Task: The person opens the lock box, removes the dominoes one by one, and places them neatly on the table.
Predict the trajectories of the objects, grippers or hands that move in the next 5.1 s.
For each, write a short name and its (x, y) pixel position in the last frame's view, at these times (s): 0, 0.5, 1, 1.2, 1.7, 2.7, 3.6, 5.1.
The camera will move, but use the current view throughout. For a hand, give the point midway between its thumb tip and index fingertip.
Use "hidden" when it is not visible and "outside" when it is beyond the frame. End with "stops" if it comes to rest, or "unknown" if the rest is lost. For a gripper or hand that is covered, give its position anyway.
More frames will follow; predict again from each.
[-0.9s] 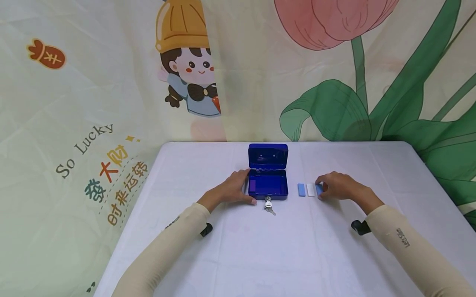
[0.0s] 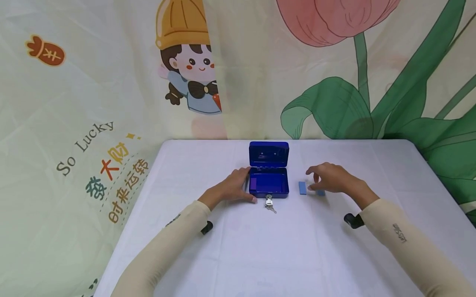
purple domino: (253, 184) (253, 184) (253, 184) (253, 184) (253, 184) hidden hidden (270, 178)
right hand: (293, 182) (272, 179) (255, 181) (251, 182) (246, 182) (240, 184) (243, 183) (256, 180)

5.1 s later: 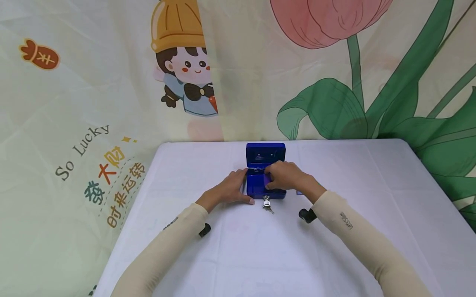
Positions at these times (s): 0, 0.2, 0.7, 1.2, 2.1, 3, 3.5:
purple domino: (267, 179) (270, 179) (277, 179) (287, 179) (312, 181) (327, 185) (327, 188)
right hand: (253, 181) (256, 181) (263, 181) (273, 181) (297, 183) (311, 187) (311, 189)

